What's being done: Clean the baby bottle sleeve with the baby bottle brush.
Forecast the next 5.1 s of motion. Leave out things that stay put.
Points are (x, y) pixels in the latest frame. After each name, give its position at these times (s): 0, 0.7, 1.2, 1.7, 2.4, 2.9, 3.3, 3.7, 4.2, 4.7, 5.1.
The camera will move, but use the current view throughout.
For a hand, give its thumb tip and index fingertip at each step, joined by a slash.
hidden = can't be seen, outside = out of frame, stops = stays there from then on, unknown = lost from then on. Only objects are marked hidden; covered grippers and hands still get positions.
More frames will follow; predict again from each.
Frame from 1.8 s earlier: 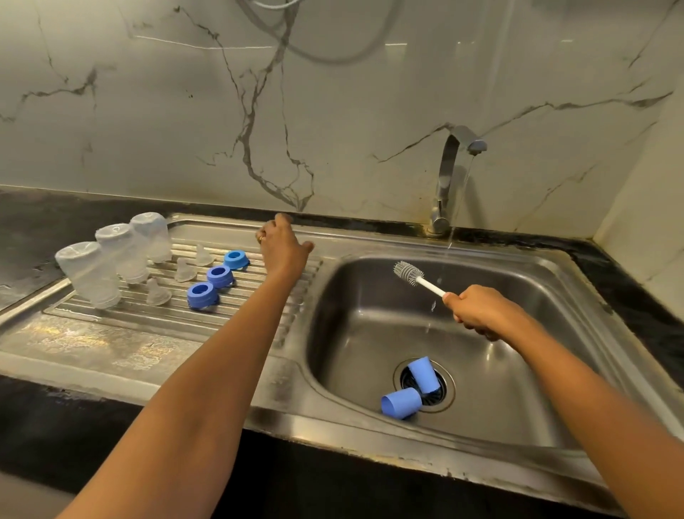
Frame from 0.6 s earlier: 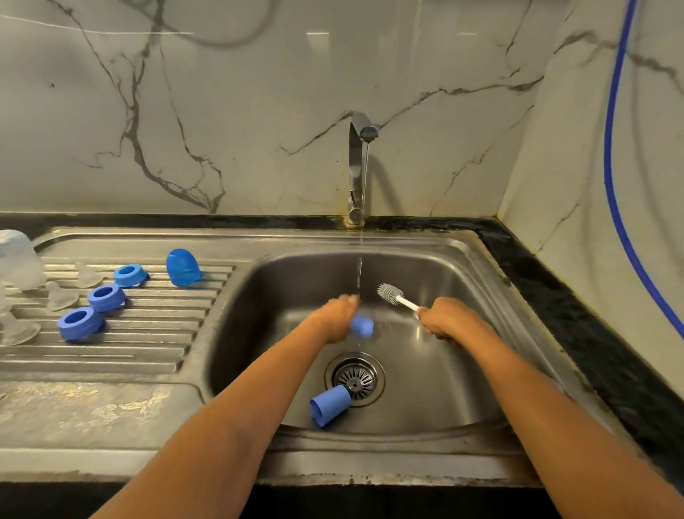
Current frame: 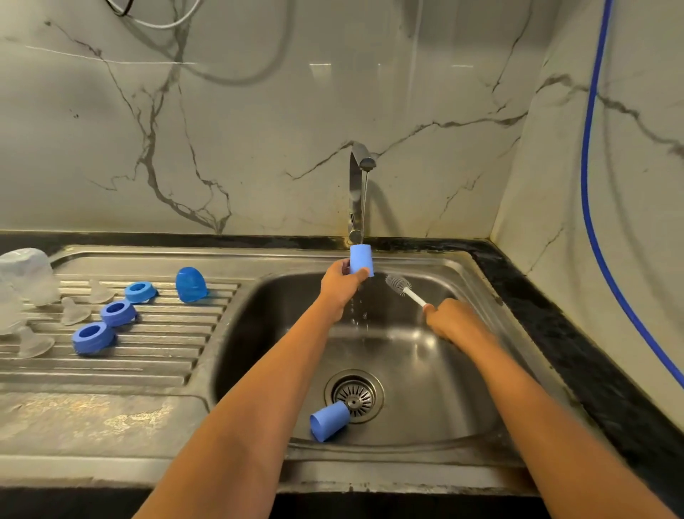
grey and white bottle brush: (416, 297) (398, 279) (391, 288) (393, 299) (389, 284) (380, 294) stops
light blue bottle sleeve: (361, 260) (362, 282) (344, 284) (339, 278) (346, 275) (342, 285) stops
left hand: (365, 272)/(354, 265) (359, 299)/(348, 273) (345, 298)/(333, 278) (346, 285)/(337, 283) (348, 281)/(353, 284) (333, 281)/(345, 283) (336, 268)/(352, 274) (346, 271)/(360, 276) (339, 278)/(347, 276) (336, 266)/(352, 279) (347, 270)/(352, 280)
right hand: (429, 303)/(440, 326) (414, 286)/(426, 311) (408, 293)/(425, 316) (410, 300)/(427, 321) (405, 292)/(421, 320) (395, 300)/(410, 328) (392, 296)/(404, 322) (398, 296)/(410, 325) stops

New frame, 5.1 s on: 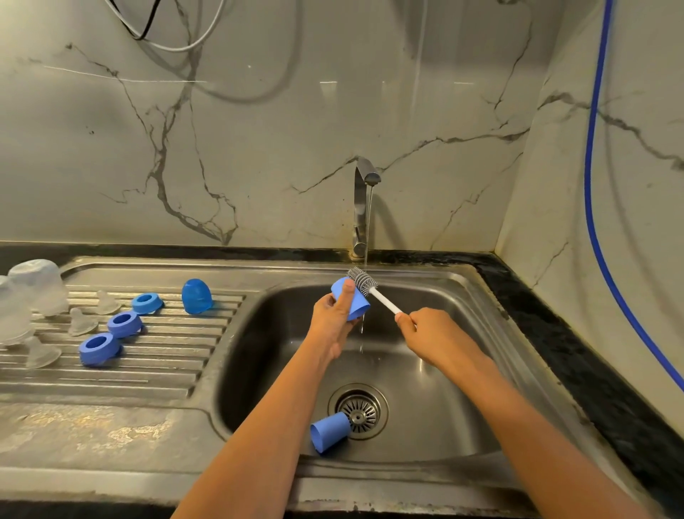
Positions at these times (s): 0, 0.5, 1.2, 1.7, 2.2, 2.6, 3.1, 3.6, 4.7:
grey and white bottle brush: (387, 303) (389, 300) (417, 300) (427, 301) (425, 300) (415, 298) (399, 310) (384, 329) (389, 326)
light blue bottle sleeve: (352, 299) (361, 304) (360, 290) (366, 260) (364, 281) (361, 284) (362, 296) (347, 323) (351, 314)
left hand: (351, 283)/(356, 293) (350, 285)/(366, 298) (364, 283)/(350, 280) (354, 257)/(364, 267) (364, 277)/(370, 283) (358, 277)/(362, 290) (361, 288)/(365, 298) (346, 314)/(349, 322) (351, 310)/(354, 312)
right hand: (398, 311)/(413, 339) (401, 309)/(413, 338) (430, 305)/(439, 322) (443, 304)/(449, 314) (440, 302)/(449, 311) (430, 300)/(440, 314) (414, 311)/(427, 322) (403, 326)/(421, 349) (407, 330)/(422, 360)

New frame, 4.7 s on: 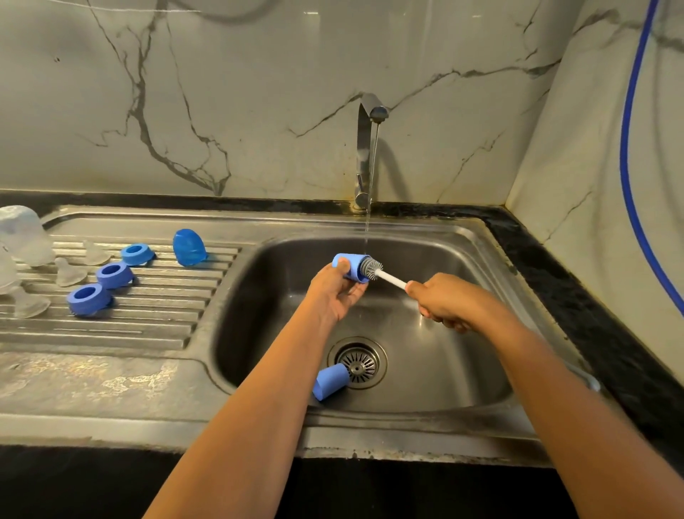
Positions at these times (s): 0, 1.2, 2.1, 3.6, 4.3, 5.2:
light blue bottle sleeve: (352, 268) (361, 268) (355, 273) (347, 274) (364, 276) (356, 274)

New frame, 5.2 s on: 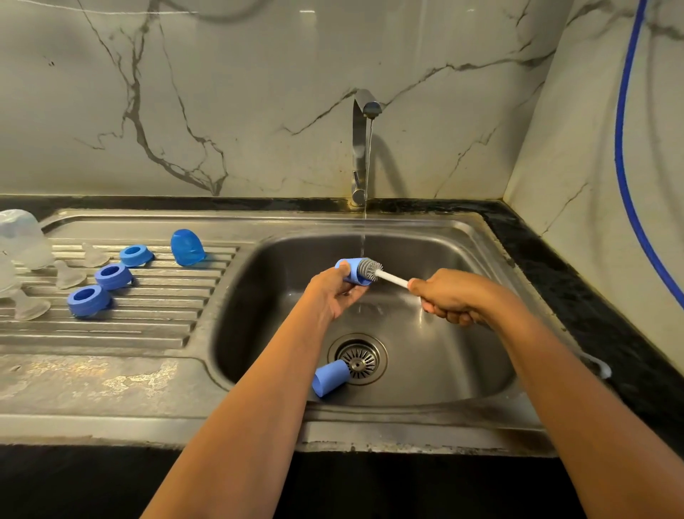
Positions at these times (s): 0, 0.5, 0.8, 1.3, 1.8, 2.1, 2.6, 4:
grey and white bottle brush: (393, 279) (390, 282) (390, 293) (426, 297) (425, 306) stops
light blue bottle sleeve: (354, 271) (347, 274) (363, 278) (352, 250) (355, 249) (358, 245) (357, 263) (362, 244)
left hand: (353, 268)/(357, 272) (347, 267)/(352, 274) (360, 273)/(362, 275) (352, 259)/(346, 236) (352, 243)/(352, 252) (354, 243)/(356, 249) (356, 253)/(359, 257) (359, 238)/(366, 248)
right hand: (411, 281)/(428, 308) (409, 283)/(426, 309) (408, 296)/(424, 321) (448, 300)/(461, 319) (447, 312)/(462, 333) stops

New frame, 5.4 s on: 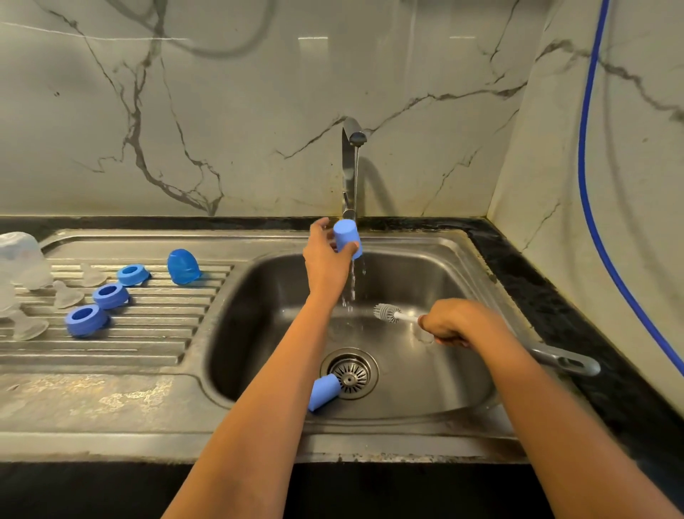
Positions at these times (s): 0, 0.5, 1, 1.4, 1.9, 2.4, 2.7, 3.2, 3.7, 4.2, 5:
grey and white bottle brush: (409, 317) (392, 310) (307, 304) (290, 313) (345, 302) (385, 319) (389, 316) (414, 290) (413, 258) (393, 264) (384, 277)
light blue bottle sleeve: (347, 238) (322, 277) (188, 262) (158, 282) (159, 289) stops
light blue bottle sleeve: (324, 392) (324, 392) (324, 392) (324, 392) (324, 392) (324, 392) (321, 391) (354, 257) (354, 252) (358, 259) (345, 274)
left hand: (353, 243)/(329, 221) (330, 281)/(309, 265) (199, 266)/(173, 256) (168, 287)/(141, 277) (265, 262)/(239, 240) (340, 385)/(318, 363) (331, 392)/(317, 384) (356, 262)/(344, 248) (359, 256)/(344, 245) (358, 268)/(350, 246) (344, 281)/(335, 264)
right hand: (431, 321)/(443, 343) (413, 321)/(422, 342) (325, 307)/(341, 333) (310, 318)/(324, 342) (362, 305)/(377, 333) (406, 327)/(415, 348) (412, 329)/(418, 347) (431, 294)/(441, 299) (429, 264)/(438, 277) (410, 269)/(424, 294) (403, 280)/(423, 303)

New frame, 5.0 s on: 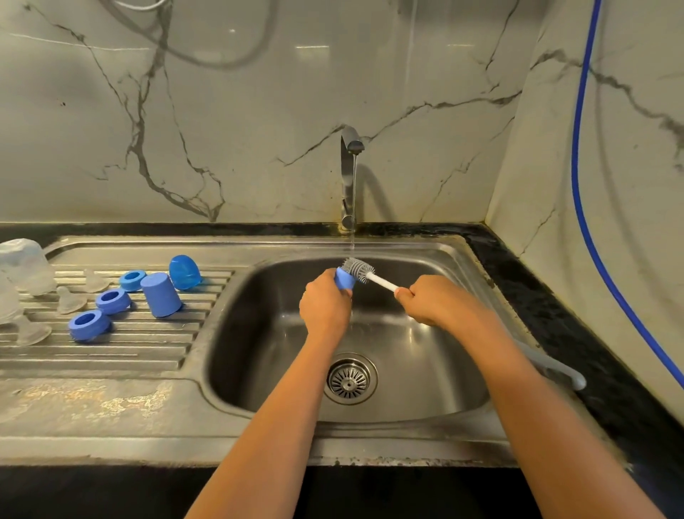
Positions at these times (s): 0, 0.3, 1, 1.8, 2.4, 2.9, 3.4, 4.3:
light blue bottle sleeve: (344, 279) (358, 281) (353, 279) (363, 279) (352, 271) (339, 264) (348, 265) (346, 270)
left hand: (343, 286)/(334, 270) (358, 290)/(346, 268) (354, 290)/(344, 264) (360, 275)/(364, 283) (347, 268)/(353, 272) (337, 261)/(347, 264) (341, 262)/(352, 267) (344, 271)/(349, 265)

